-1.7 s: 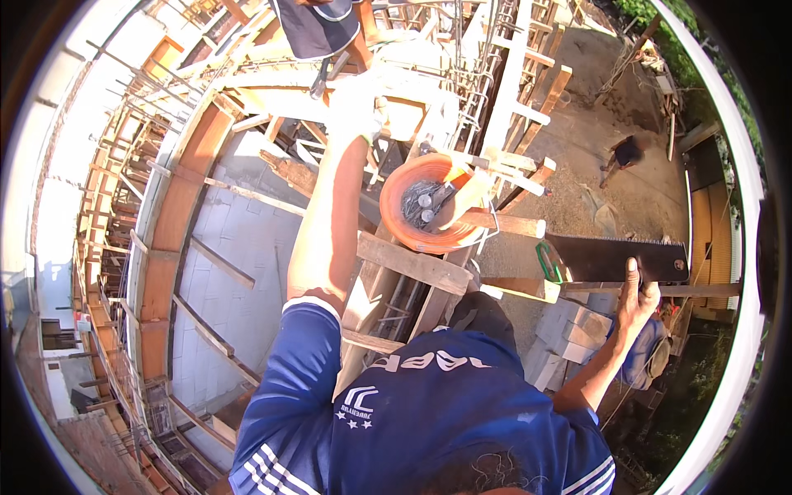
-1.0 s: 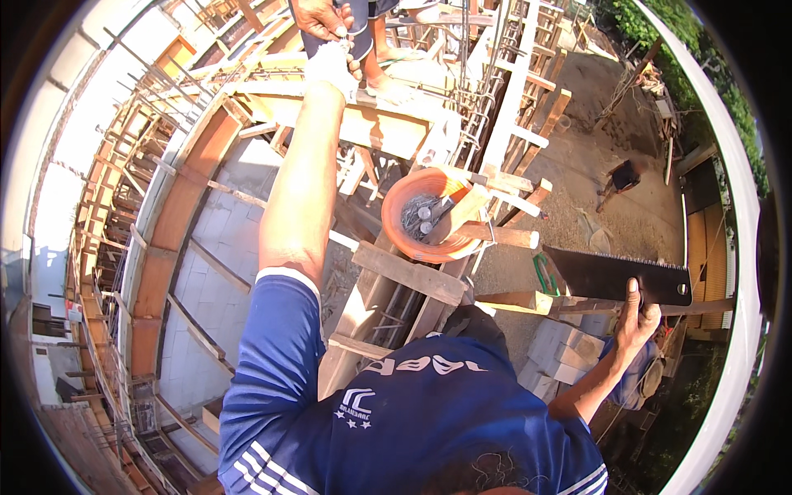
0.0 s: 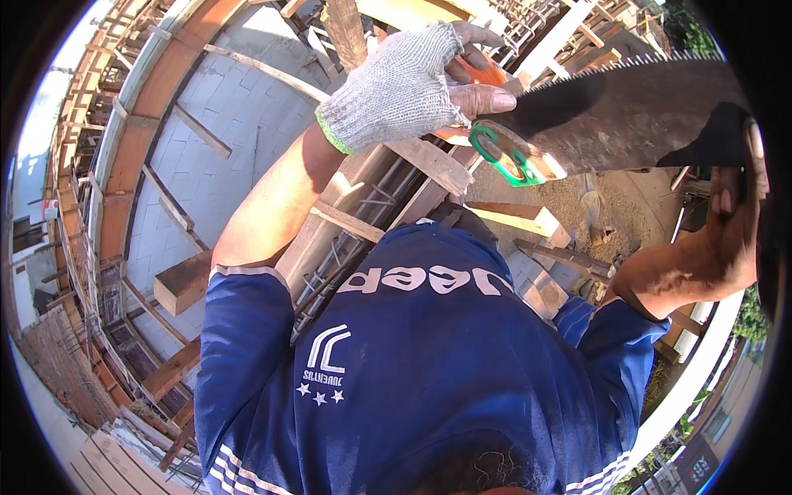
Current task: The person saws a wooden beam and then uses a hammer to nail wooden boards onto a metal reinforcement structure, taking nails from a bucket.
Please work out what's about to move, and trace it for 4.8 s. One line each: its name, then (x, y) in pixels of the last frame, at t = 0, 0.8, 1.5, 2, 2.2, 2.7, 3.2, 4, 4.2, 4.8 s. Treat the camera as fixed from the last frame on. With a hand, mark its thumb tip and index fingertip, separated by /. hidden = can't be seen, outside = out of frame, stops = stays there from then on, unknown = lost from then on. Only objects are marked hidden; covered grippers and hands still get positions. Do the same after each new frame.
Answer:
hand saw with green handle: (613, 121) (286, 173) (306, 196) (340, 220) (344, 221) (340, 217) stops
thin tie wire: hidden hidden hidden (442, 162) (431, 155) (289, 191) (343, 160) (407, 128) (443, 135) (569, 249)
left hand: (492, 104)/(478, 47) (320, 183)/(312, 158) (284, 208)/(288, 200) (305, 250)/(321, 245) (313, 254)/(331, 259) (300, 196)/(304, 168) (350, 168)/(356, 162) (349, 61)/(345, 77) (404, 81)/(394, 95) outside
right hand: (720, 89)/(714, 80) (296, 193)/(298, 180) (424, 177)/(436, 184) (442, 166)/(426, 149) (436, 163)/(417, 144) (325, 206)/(313, 147) (358, 187)/(359, 117) (461, 191)/(456, 163) (490, 194)/(487, 173) (568, 197)/(570, 199)

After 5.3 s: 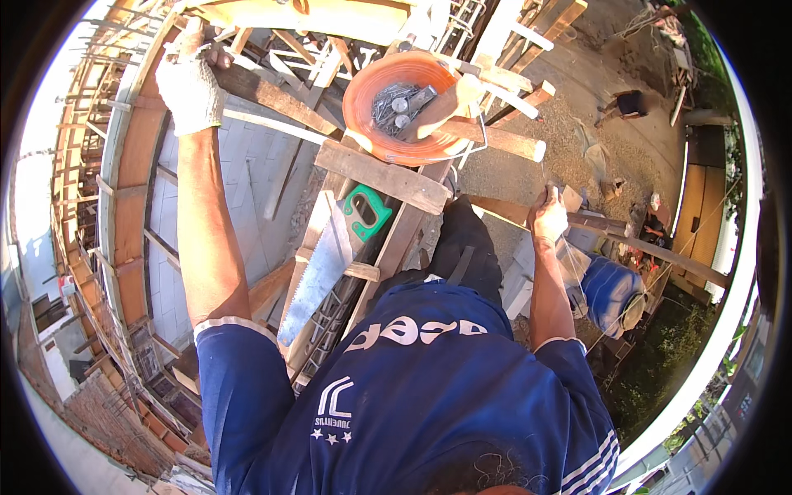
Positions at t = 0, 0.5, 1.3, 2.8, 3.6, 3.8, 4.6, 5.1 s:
thin tie wire: (557, 229) (542, 114) (495, 81) (479, 72) (473, 74) stops
left hand: (193, 25)/(209, 30) (149, 81)/(183, 72) (133, 104)/(160, 100) (426, 13)/(421, 7) (449, 61)/(439, 64) (446, 60)/(443, 66) (436, 63)/(439, 66) (431, 68)/(434, 66)
right hand: (543, 189)/(550, 189) (539, 118)/(543, 127) (503, 83)/(496, 79) (497, 81)/(488, 78) stops

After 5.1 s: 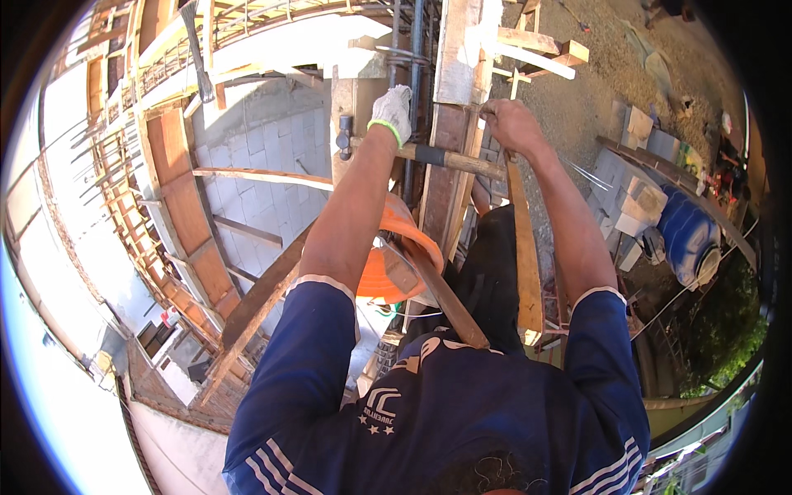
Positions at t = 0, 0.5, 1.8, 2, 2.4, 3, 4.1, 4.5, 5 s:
thin tie wire: (458, 109) (454, 105) (425, 114) (416, 138) (437, 105) stops
left hand: (406, 107)/(410, 101) (404, 107)/(406, 101) (409, 105)/(404, 98) (411, 110)/(406, 103) (391, 105)/(381, 104) (412, 107)/(407, 105) (417, 98)/(417, 91) (418, 115)/(417, 100) (421, 115)/(420, 101)
right hand: (487, 115)/(485, 111) (476, 112)/(475, 110) (433, 123)/(436, 124) (421, 147)/(426, 150) (446, 117)/(451, 117) (441, 114)/(446, 113) (438, 116)/(437, 113) stops

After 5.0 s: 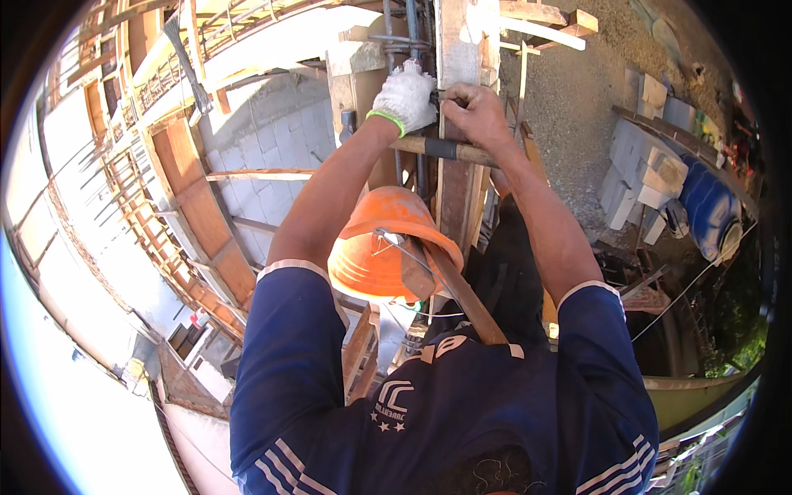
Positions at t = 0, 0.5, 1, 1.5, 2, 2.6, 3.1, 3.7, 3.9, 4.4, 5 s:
thin tie wire: (439, 94) (438, 92) (437, 91) (440, 91) (432, 90) (432, 89) (438, 89) (447, 92) (455, 90) (501, 109) (512, 133)
left hand: (427, 102)/(424, 87) (422, 71)/(413, 65) (420, 94)/(415, 78) (430, 106)/(423, 87) (419, 93)/(417, 85) (414, 93)/(407, 90) (426, 99)/(424, 85) (420, 91)/(417, 86) (420, 89)/(416, 84) (428, 89)/(427, 82) (430, 91)/(422, 79)
right hand: (444, 104)/(445, 101) (444, 101)/(444, 99) (446, 98)/(445, 97) (446, 99)/(445, 98) (447, 99)/(445, 97) (446, 97)/(443, 96) (446, 98)/(444, 100) (462, 101)/(463, 96) (474, 101)/(479, 92) (500, 98)/(510, 98) (507, 122)/(512, 134)

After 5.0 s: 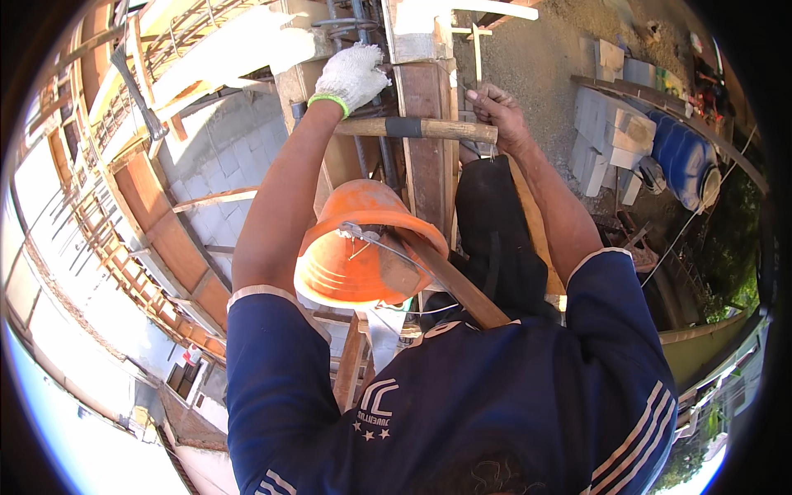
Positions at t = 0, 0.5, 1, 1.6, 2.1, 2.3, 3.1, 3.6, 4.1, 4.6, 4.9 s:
thin tie wire: (478, 105) (461, 141) hidden hidden hidden hidden (471, 95) (475, 91) (477, 87) (448, 99) (450, 84)
small steel nail: hidden hidden hidden hidden hidden hidden (475, 61) (473, 65) (462, 76) (452, 87) (453, 79)
left hand: (385, 75)/(375, 65) (305, 168)/(297, 138) (325, 271)/(326, 260) (358, 201)/(351, 196) (354, 211)/(346, 203) (346, 230)/(335, 224) (480, 64)/(477, 54) (469, 67)/(462, 53) (452, 83)/(443, 77) (447, 88)/(439, 79) (454, 84)/(444, 74)
right hand: (471, 95)/(479, 107) (457, 122)/(455, 119) (464, 115)/(462, 116) (494, 128)/(497, 113) (451, 100)/(452, 88) (459, 95)/(455, 90) (472, 109)/(467, 103) (483, 100)/(480, 94) (485, 94)/(483, 87) (453, 99)/(448, 96) (455, 82)/(445, 80)

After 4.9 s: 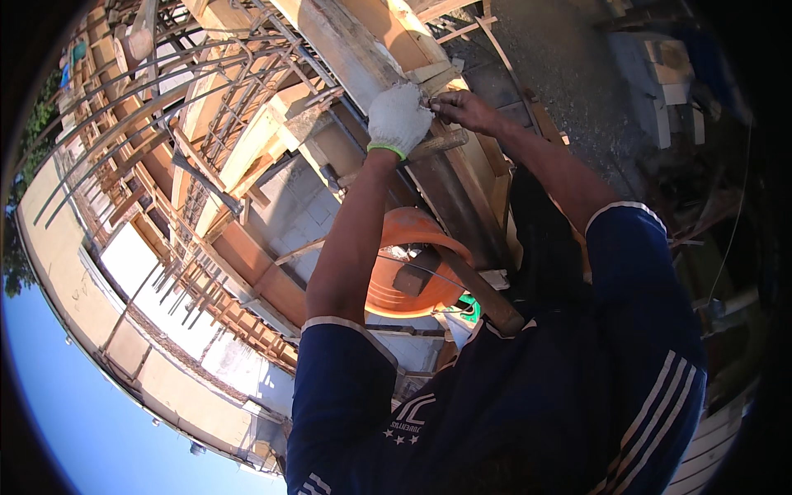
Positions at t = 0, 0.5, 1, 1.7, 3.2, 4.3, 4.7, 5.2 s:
thin tie wire: (428, 104) (425, 85) (431, 103) (432, 95) (429, 93) (448, 108) (448, 119) (442, 113)
hammer with black-taped wooden handle: (410, 152) (410, 152) (410, 152) (410, 152) (410, 152) (412, 153) (461, 186) (520, 169)
small steel nail: (424, 100) (418, 89) hidden hidden (425, 90) (437, 73) (453, 74) (427, 97)
left hand: (426, 105)/(417, 99) (423, 109)/(412, 107) (426, 101)/(414, 90) (424, 104)/(410, 94) (427, 92)/(413, 92) (424, 94)/(420, 88) (423, 90)/(420, 83) (413, 93)/(413, 86)
right hand: (432, 99)/(428, 100) (435, 90)/(431, 87) (422, 111)/(421, 110) (440, 98)/(437, 101) (432, 89)/(429, 97) (375, 191)/(372, 179) (436, 208)/(426, 186) (547, 201)/(544, 173)

